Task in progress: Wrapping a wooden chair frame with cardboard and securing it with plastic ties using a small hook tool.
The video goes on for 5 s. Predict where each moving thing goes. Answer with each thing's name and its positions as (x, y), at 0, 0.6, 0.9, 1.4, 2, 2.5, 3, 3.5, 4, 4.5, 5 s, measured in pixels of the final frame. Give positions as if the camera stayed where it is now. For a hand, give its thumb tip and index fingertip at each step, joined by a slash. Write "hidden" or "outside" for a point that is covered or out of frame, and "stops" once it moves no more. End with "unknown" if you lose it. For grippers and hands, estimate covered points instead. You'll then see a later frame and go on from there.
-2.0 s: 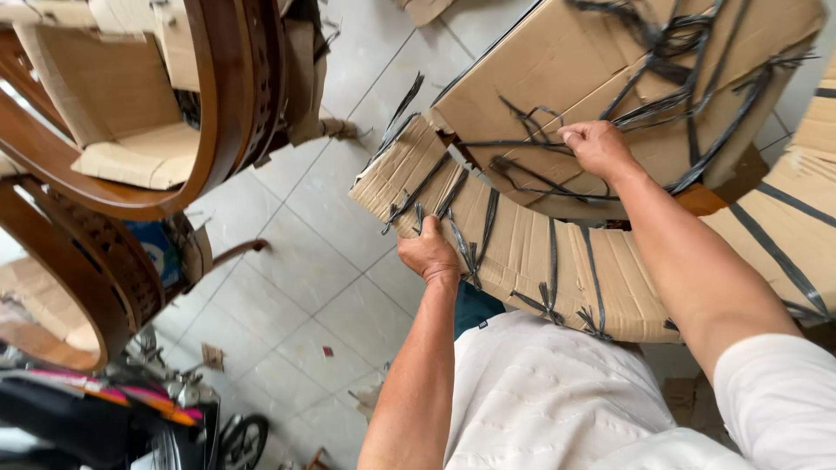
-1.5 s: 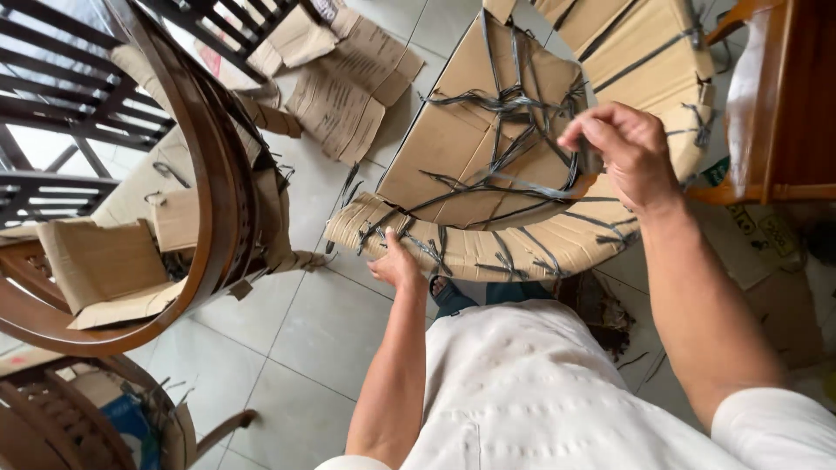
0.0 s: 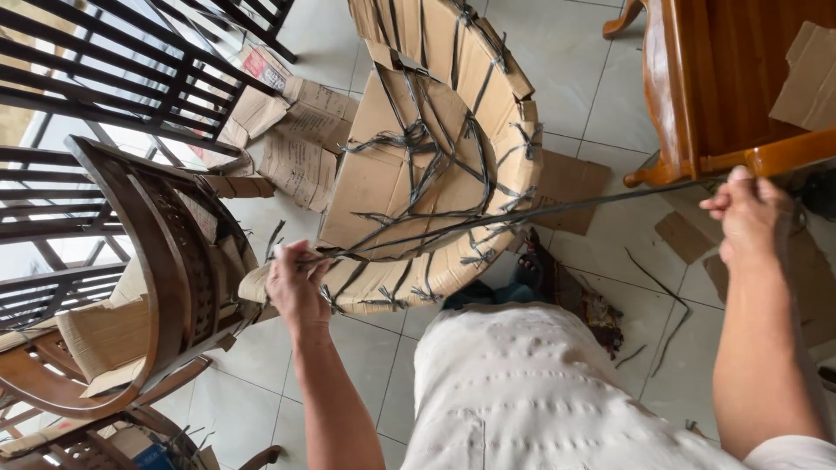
black plastic tie strip: (522, 215) (440, 198) (474, 178) (520, 139) (598, 64) (524, 123) (502, 125) (477, 127) (552, 69) (512, 83) (515, 67)
left hand: (291, 247)/(305, 248) (406, 186)/(426, 187) (431, 199)/(437, 208) (462, 157)/(484, 185) (467, 137)/(477, 143) (469, 197)/(475, 201) (492, 136)/(504, 143) (459, 102)/(469, 115) (502, 74)/(508, 83) (518, 83)/(522, 92) (508, 74)/(525, 98)
right hand: (734, 167)/(725, 182) (455, 205)/(448, 204) (518, 144)/(520, 148) (577, 105)/(572, 104) (620, 64)/(617, 63) (537, 118)/(532, 121) (506, 138)/(507, 145) (553, 94)/(557, 104) (603, 52)/(603, 67) (511, 62)/(518, 68) (497, 9)/(497, 34)

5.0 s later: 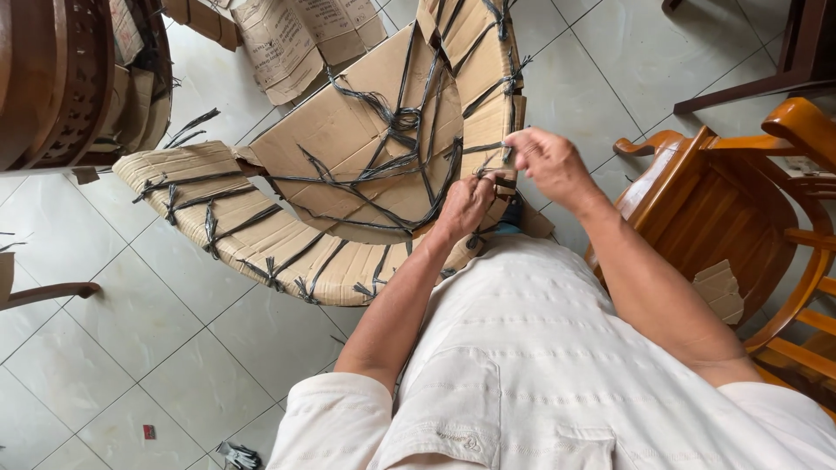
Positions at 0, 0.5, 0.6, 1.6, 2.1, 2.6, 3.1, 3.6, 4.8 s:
black plastic tie strip: (500, 180) (488, 182) (486, 184) (499, 174) (517, 176) (508, 178) (521, 183) (510, 177) (492, 185)
left hand: (493, 176)/(493, 202) (472, 172)/(483, 151) (471, 172)/(481, 147) (489, 161)/(497, 175) (521, 166)/(519, 180) (510, 156)/(505, 178) (512, 169)/(507, 178) (507, 165)/(503, 178) (486, 154)/(487, 163)
right hand: (517, 132)/(506, 145) (499, 180)/(486, 169) (494, 183)/(481, 173) (501, 164)/(493, 155) (538, 174)/(528, 165) (521, 176)/(511, 168) (561, 191)/(539, 187) (519, 176)/(515, 167) (503, 181)/(509, 190)

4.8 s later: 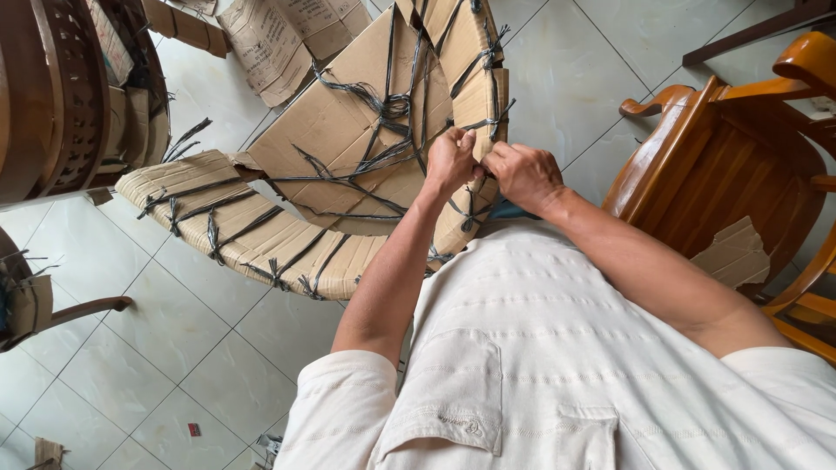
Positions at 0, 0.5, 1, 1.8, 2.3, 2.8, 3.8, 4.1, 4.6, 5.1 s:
black plastic tie strip: (479, 164) (490, 158) (491, 160) (504, 156) (490, 150) (489, 149) (488, 148) (489, 148) (489, 157) (487, 155)
left hand: (472, 133)/(474, 143) (496, 165)/(487, 154) (469, 167)/(467, 173) (503, 160)/(506, 152) (504, 159)/(505, 156) (498, 152)/(490, 148) (492, 164)/(479, 133) (489, 161)/(479, 129) (485, 162)/(484, 159) (495, 166)/(488, 169)
right hand: (489, 159)/(495, 168) (497, 153)/(496, 157) (519, 156)/(518, 158) (510, 143)/(512, 151) (498, 145)/(492, 147) (500, 151)/(501, 157) (496, 156)/(491, 151) (497, 156)/(494, 155) (496, 157)/(497, 163) (495, 156)/(494, 156)

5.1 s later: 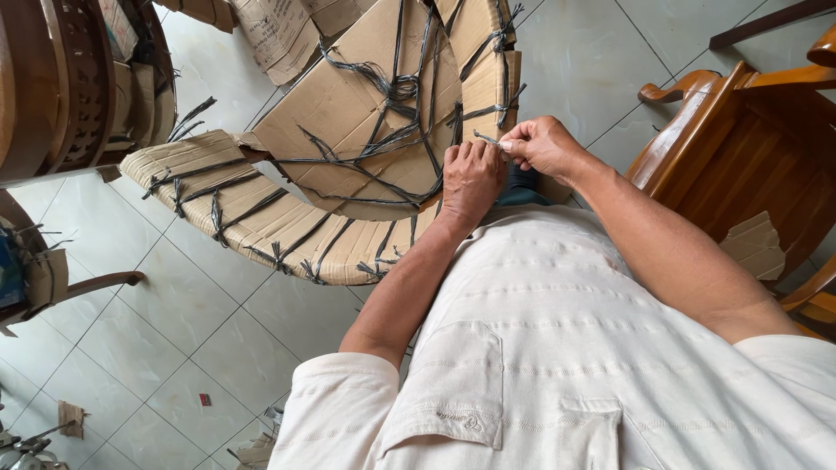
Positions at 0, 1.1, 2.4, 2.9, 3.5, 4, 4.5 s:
black plastic tie strip: hidden (429, 179) (398, 195) (311, 142) (546, 172) (555, 122) (554, 119)
left hand: (502, 156)/(494, 159) (444, 199)/(443, 202) (359, 183)/(371, 197) (278, 138)/(298, 131) (513, 168)/(527, 176) (427, 200)/(443, 199) (364, 206)/(372, 202)
right hand: (502, 145)/(501, 145) (493, 68)/(527, 36) unknown

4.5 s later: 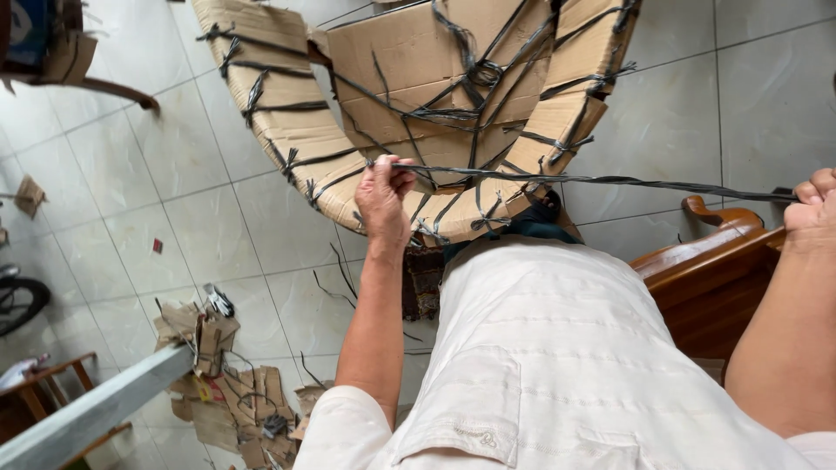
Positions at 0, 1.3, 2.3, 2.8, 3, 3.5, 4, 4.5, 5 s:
black plastic tie strip: (594, 180) (563, 204) (528, 217) (701, 112) (699, 121) (605, 93) (583, 114) (530, 74) (623, 72)
left hand: (383, 160)/(393, 160) (528, 179)/(524, 208) (493, 204)/(484, 228) (479, 144)/(492, 159) (496, 135)/(501, 145) (503, 116)/(504, 121) (501, 97)/(508, 104) (452, 62)/(465, 68) (562, 40)/(570, 50)

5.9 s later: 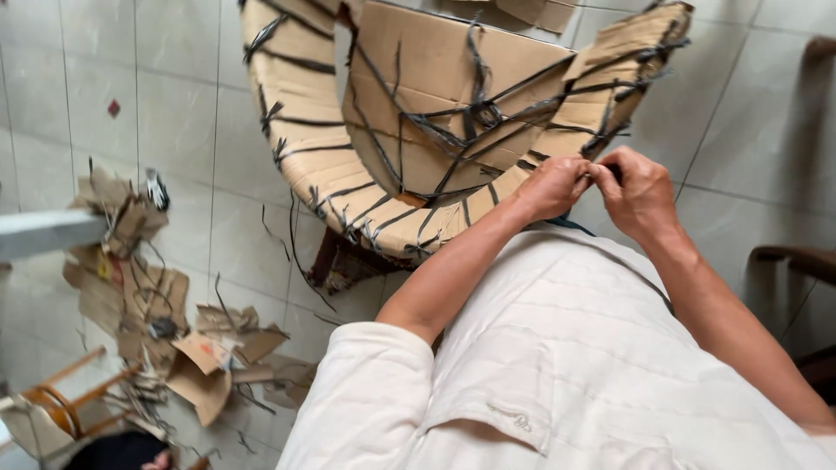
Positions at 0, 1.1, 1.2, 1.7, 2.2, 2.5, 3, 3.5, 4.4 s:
black plastic tie strip: (588, 170) (594, 166) (595, 166) (581, 145) (577, 149) (576, 146) (566, 165) stops
left hand: (592, 177)/(597, 180) (581, 152)/(581, 161) (582, 157)/(581, 163) (585, 146)/(582, 159) (586, 126)/(575, 149) (584, 128)/(577, 128) (570, 183)/(559, 167) (556, 164)/(555, 173) (570, 156)/(559, 175)
right hand: (597, 164)/(602, 167) (619, 164)/(620, 166) (620, 166)/(622, 168) (579, 171)/(590, 136) (576, 164)/(579, 150) (570, 165)/(572, 169) (574, 162)/(567, 165) stops

